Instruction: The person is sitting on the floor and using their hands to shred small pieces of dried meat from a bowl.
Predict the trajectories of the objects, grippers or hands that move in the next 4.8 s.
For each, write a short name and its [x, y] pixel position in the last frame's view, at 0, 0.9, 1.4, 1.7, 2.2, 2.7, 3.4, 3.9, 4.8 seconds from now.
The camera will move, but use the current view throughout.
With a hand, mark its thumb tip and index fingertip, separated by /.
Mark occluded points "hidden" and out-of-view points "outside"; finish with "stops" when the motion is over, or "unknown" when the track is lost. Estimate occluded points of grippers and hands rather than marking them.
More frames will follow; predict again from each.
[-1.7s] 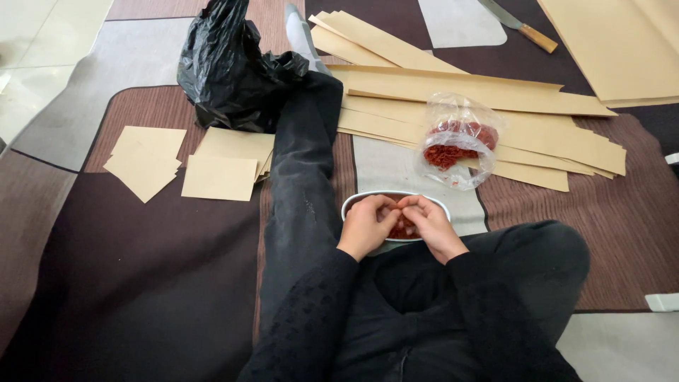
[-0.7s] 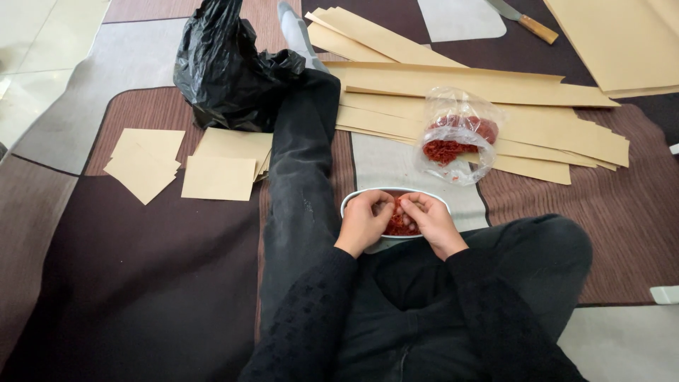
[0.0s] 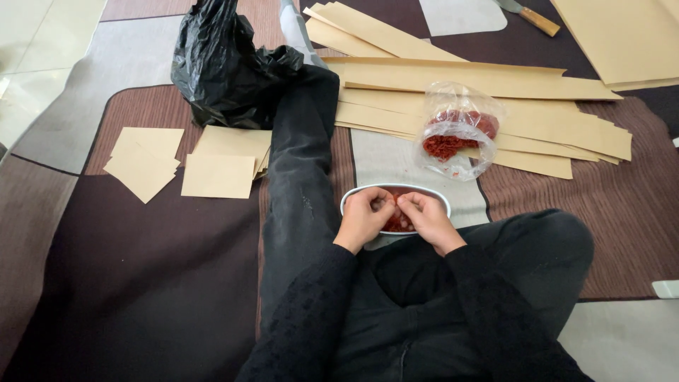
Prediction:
left hand: [392, 206]/[392, 203] [384, 204]/[384, 203] [393, 203]/[394, 198] [393, 202]/[394, 197] [396, 205]/[394, 199] [393, 205]/[395, 201] [391, 204]/[391, 202] [372, 192]/[375, 192] [379, 208]/[383, 205]
right hand: [399, 200]/[395, 204] [399, 200]/[399, 192] [399, 197]/[396, 192] [402, 195]/[397, 193] [400, 196]/[396, 193] [398, 198]/[395, 188] [395, 199]/[391, 209] [399, 199]/[395, 205] [407, 194]/[403, 196]

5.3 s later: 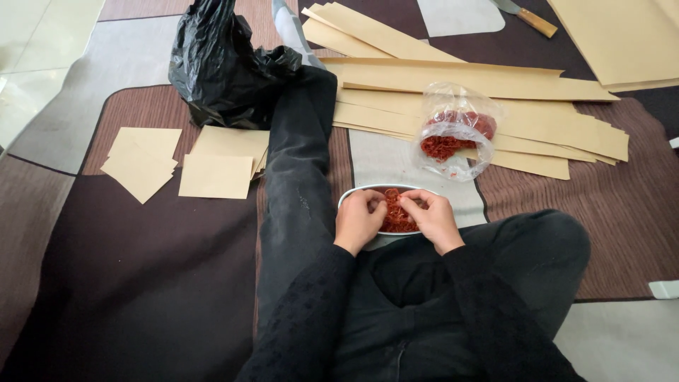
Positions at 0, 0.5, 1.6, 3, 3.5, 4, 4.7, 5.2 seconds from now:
right hand: [401, 202]/[400, 198] [397, 204]/[395, 203] [421, 190]/[417, 191] [404, 200]/[404, 201] [407, 201]/[408, 202] [409, 203]/[401, 200] [408, 199]/[403, 176] [397, 210]/[397, 184]

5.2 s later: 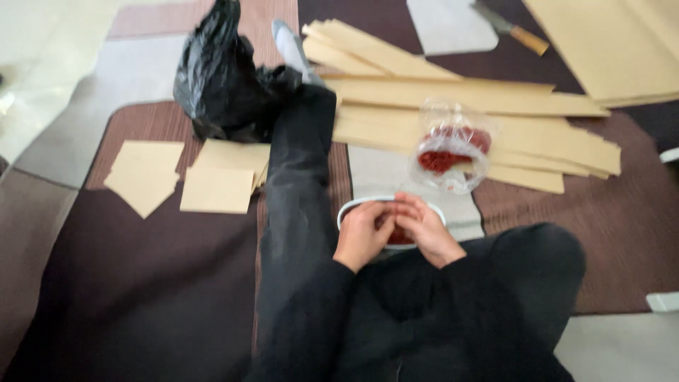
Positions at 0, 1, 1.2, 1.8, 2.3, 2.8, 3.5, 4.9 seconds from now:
left hand: [391, 218]/[393, 212] [383, 216]/[384, 212] [381, 217]/[382, 215] [379, 218]/[378, 215] [387, 217]/[386, 213] [385, 216]/[384, 213] [385, 218]/[382, 217] [385, 216]/[388, 206]
right hand: [396, 218]/[396, 192] [391, 217]/[391, 210] [392, 216]/[391, 209] [391, 219]/[389, 218] [393, 216]/[392, 214] [392, 215]/[391, 214] [390, 216]/[387, 213] [415, 208]/[405, 187]

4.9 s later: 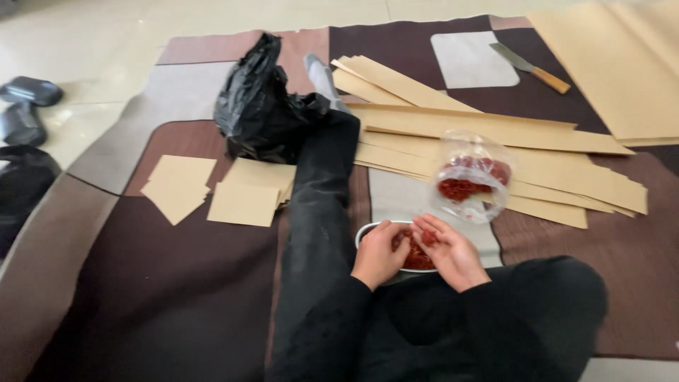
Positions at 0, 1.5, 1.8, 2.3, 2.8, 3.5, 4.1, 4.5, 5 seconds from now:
small clump of red dried meat: [426, 238] [410, 238] stops
left hand: [406, 243]/[409, 234] [404, 243]/[403, 242] [410, 244]/[406, 239] [405, 244]/[404, 243] [401, 247]/[397, 247] [404, 244]/[403, 243] stops
right hand: [436, 238]/[426, 217] [415, 241]/[410, 235] [416, 238]/[413, 234] [411, 243]/[410, 237] [409, 245]/[408, 246] [412, 244]/[411, 238] stops

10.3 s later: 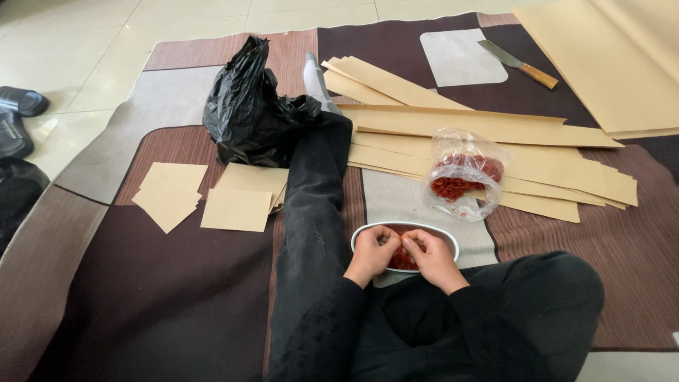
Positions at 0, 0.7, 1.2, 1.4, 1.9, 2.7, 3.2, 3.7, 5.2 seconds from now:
small clump of red dried meat: [401, 238] [400, 236] [400, 240] [400, 241] [403, 242] [401, 236] [403, 237] [419, 230] [405, 239]
right hand: [403, 240]/[400, 241] [404, 244]/[400, 239] [403, 244]/[400, 238] [402, 245]/[400, 238] [401, 245]/[401, 242] [404, 239]/[404, 236] [406, 238]/[403, 237] [431, 225]/[425, 224] [410, 241]/[408, 240]

